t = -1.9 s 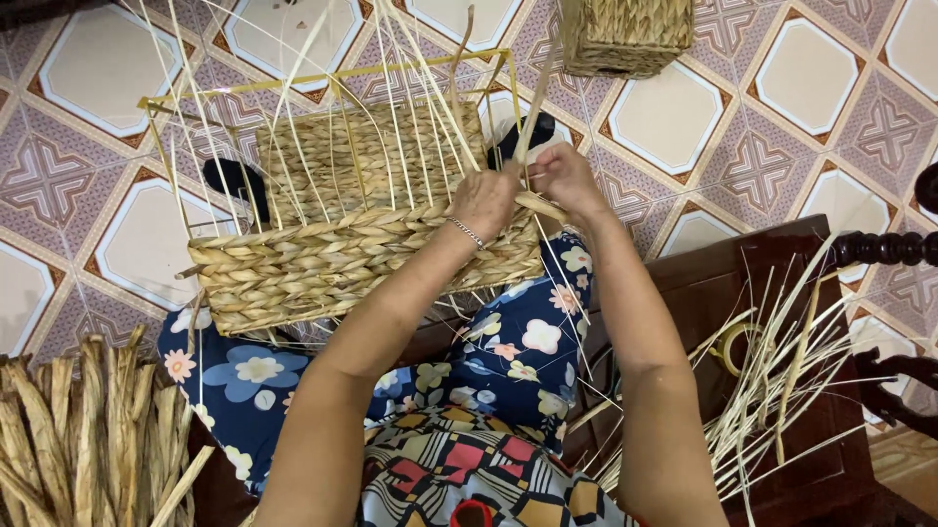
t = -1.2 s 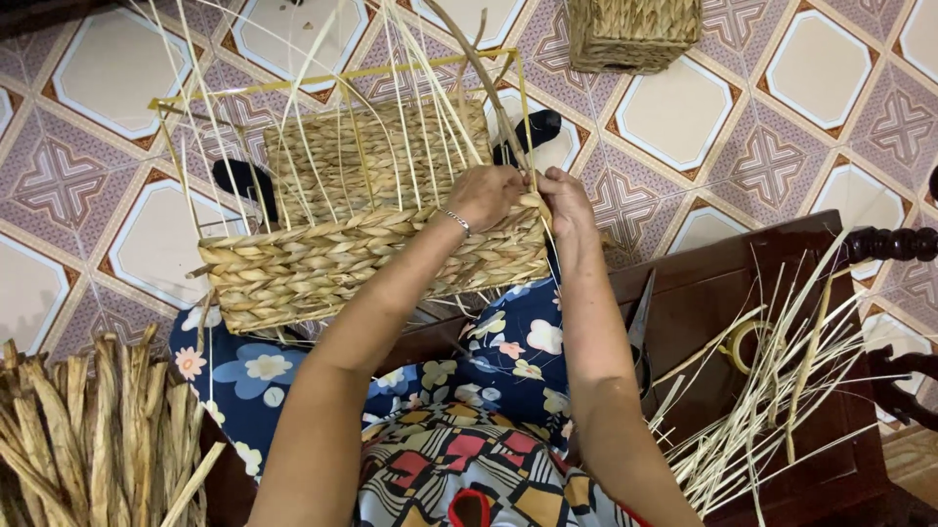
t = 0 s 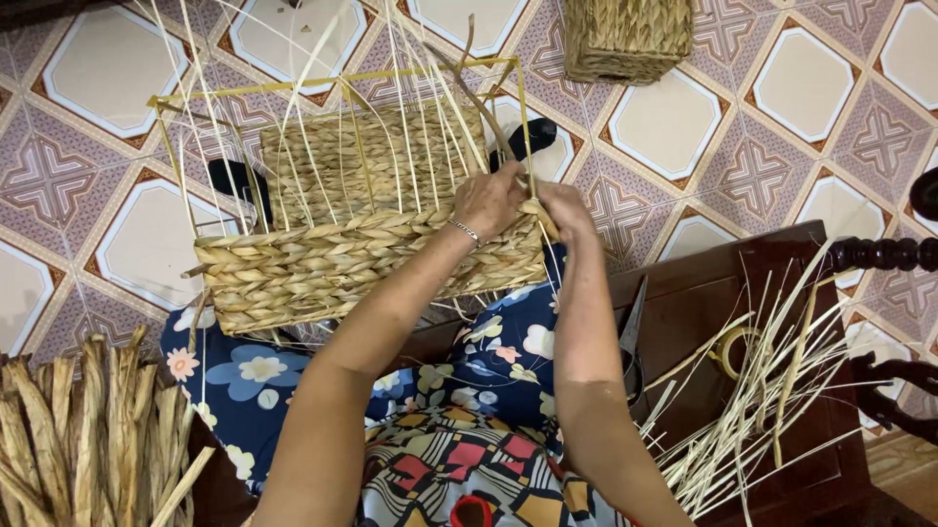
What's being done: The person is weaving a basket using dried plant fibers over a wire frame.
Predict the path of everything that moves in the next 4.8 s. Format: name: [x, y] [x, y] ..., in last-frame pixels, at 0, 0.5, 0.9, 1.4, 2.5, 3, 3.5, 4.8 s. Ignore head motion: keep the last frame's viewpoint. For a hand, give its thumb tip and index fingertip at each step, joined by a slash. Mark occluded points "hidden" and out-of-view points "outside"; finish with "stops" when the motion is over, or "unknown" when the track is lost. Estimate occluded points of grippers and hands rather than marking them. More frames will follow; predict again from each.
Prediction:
left hand: [518, 191]/[520, 181] [515, 192]/[516, 185] [510, 191]/[515, 181] [529, 179]/[528, 181] [513, 167]/[520, 166] [524, 185]/[524, 193] [493, 169]/[505, 161] [507, 248]/[499, 237]
right hand: [538, 170]/[525, 183] [588, 171]/[573, 170] [605, 142]/[598, 137] [553, 178]/[559, 159] [536, 157]/[547, 158] [537, 171]/[536, 182] [526, 166]/[515, 172] [536, 183]/[525, 201]

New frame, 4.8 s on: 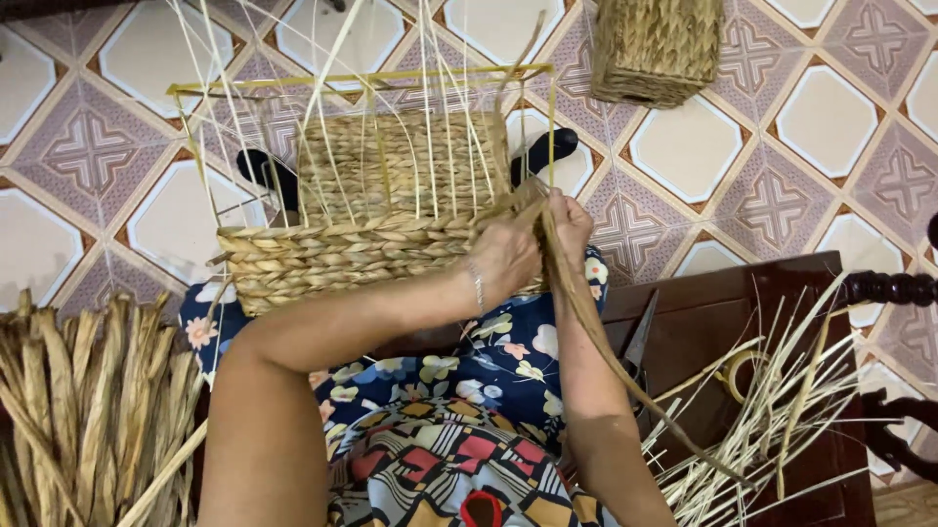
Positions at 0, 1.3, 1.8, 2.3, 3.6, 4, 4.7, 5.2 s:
half-woven basket on wire frame: [381, 212] [430, 206] [429, 201] [438, 190] [418, 184] [416, 190] [413, 194] [412, 198]
left hand: [522, 254]/[515, 243] [365, 258]/[347, 275] [310, 220]/[303, 220] [320, 203]/[301, 199] [299, 219]/[288, 220] [303, 223]/[285, 216] [303, 228]/[292, 234] [299, 249]/[288, 245]
right hand: [554, 192]/[542, 209] [594, 191]/[580, 207] [604, 182]/[593, 205] [608, 180]/[594, 194] [580, 178]/[567, 196] [588, 184]/[575, 200] [572, 181]/[573, 194] [575, 213]/[573, 191]

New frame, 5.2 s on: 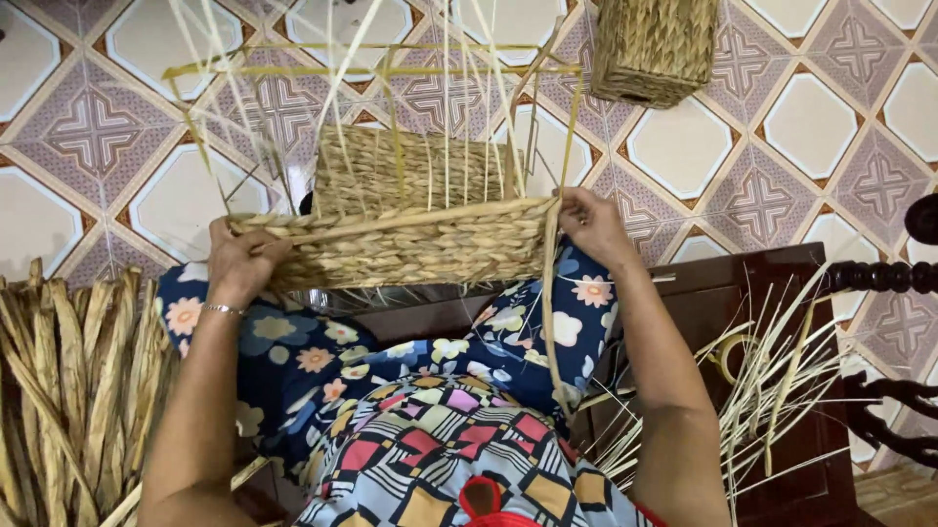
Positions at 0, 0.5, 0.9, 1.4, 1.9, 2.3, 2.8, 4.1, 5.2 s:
half-woven basket on wire frame: [403, 198] [391, 194] [395, 200] [391, 203] [390, 209] [385, 208] [393, 206] [394, 208] [401, 211]
left hand: [287, 246]/[276, 243] [285, 240]/[267, 236] [370, 235]/[365, 213] [522, 202]/[511, 201] [495, 224]/[499, 199] [453, 238]/[451, 234] [425, 250]/[451, 233] [447, 231]/[433, 188] [419, 252]/[417, 246]
right hand: [561, 215]/[558, 194] [548, 224]/[554, 179] [543, 209]/[532, 195] [550, 206]/[549, 195] [525, 208]/[520, 203] [526, 191]/[527, 195] [519, 204]/[514, 197] [507, 225]/[500, 225] [506, 213]/[493, 205]

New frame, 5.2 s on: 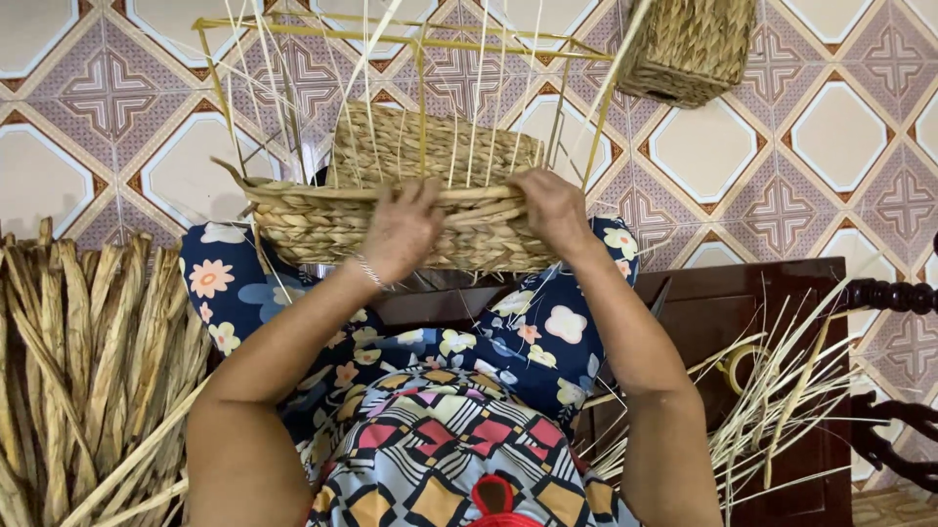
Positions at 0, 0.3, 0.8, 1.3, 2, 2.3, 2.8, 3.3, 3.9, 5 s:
left hand: [434, 223]/[432, 216] [425, 183]/[436, 183] [514, 183]/[506, 172] [502, 238]/[506, 229] [441, 216]/[455, 188] [464, 251]/[463, 201] [493, 181]/[491, 170] [486, 220]/[482, 210] [443, 214]/[420, 202] [472, 169]/[477, 165]
right hand: [526, 188]/[514, 179] [509, 215]/[505, 187] [528, 200]/[519, 194] [510, 191]/[509, 180] [499, 175]/[512, 153] [503, 176]/[492, 168] [508, 193]/[501, 182] [498, 188]/[493, 187] [488, 170]/[505, 149] [501, 186]/[495, 175]

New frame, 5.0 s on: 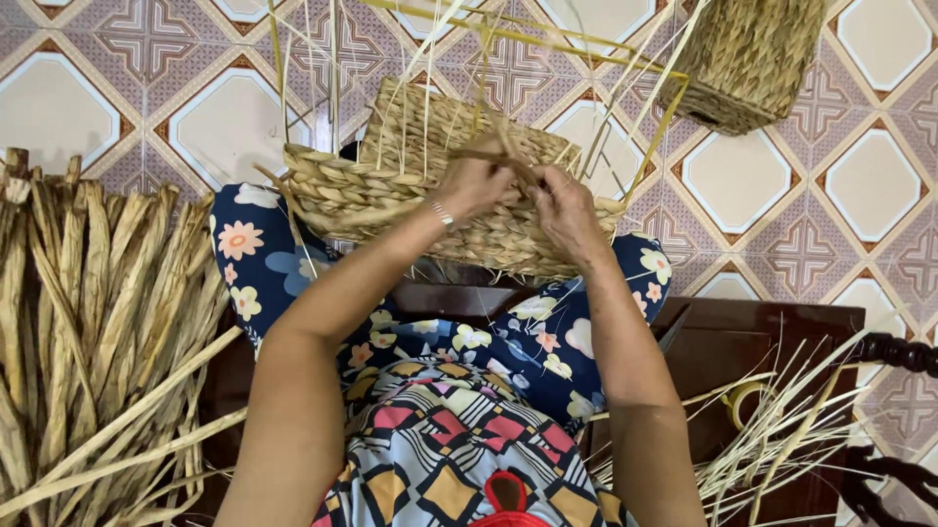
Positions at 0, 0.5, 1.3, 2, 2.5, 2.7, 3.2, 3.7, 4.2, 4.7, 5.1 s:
half-woven basket on wire frame: [457, 176] [459, 177] [459, 177] [465, 180] [468, 176] [465, 175] [468, 176] [467, 176] [473, 180] [465, 175] [452, 194]
left hand: [507, 168]/[512, 165] [474, 186]/[483, 164] [470, 194]/[476, 182] [484, 195]/[492, 199] [433, 184]/[426, 191] [429, 179]/[425, 182] [448, 193]/[442, 193] [478, 178]/[472, 174] [476, 176]/[493, 141] [454, 178]/[457, 171] [432, 183]/[430, 182]
right hand: [534, 188]/[530, 177] [511, 193]/[508, 187] [504, 186]/[496, 168] [508, 178]/[507, 172] [509, 174]/[508, 181] [505, 167]/[504, 165] [491, 187]/[480, 171] [497, 171]/[500, 168] [503, 162]/[503, 166] [479, 165]/[484, 161] [471, 169]/[470, 161]

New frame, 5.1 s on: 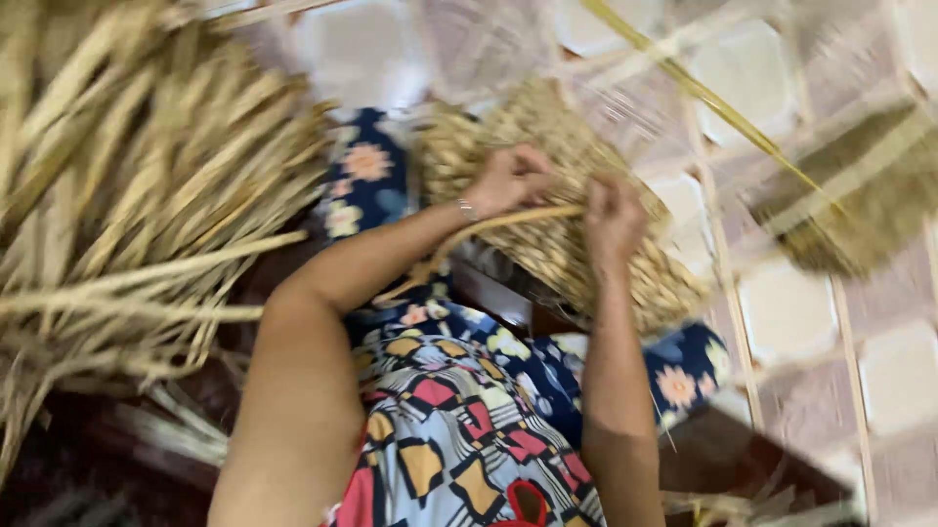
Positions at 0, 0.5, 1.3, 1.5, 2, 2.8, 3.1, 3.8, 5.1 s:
half-woven basket on wire frame: [564, 198] [581, 225] [590, 203] [593, 198] [598, 201] [601, 205] [609, 204] [619, 209] [617, 209]
long dried plant fiber strand: hidden hidden [450, 133] [429, 143] [423, 147] [424, 149] [427, 180] [402, 224] [446, 135]
left hand: [552, 178]/[549, 176] [324, 97]/[314, 90] [617, 183]/[603, 181] [599, 207]/[599, 195] [571, 221]/[602, 203] [605, 187]/[616, 180] [613, 183]/[607, 192] [555, 187]/[563, 180] [535, 137]/[554, 122]
right hand: [596, 185]/[599, 177] [611, 208]/[616, 205] [632, 213]/[636, 194] [629, 212]/[632, 193] [612, 205]/[619, 204] [615, 216]/[617, 202] [620, 213]/[619, 203] [617, 198]/[619, 199] [617, 205]/[614, 208]

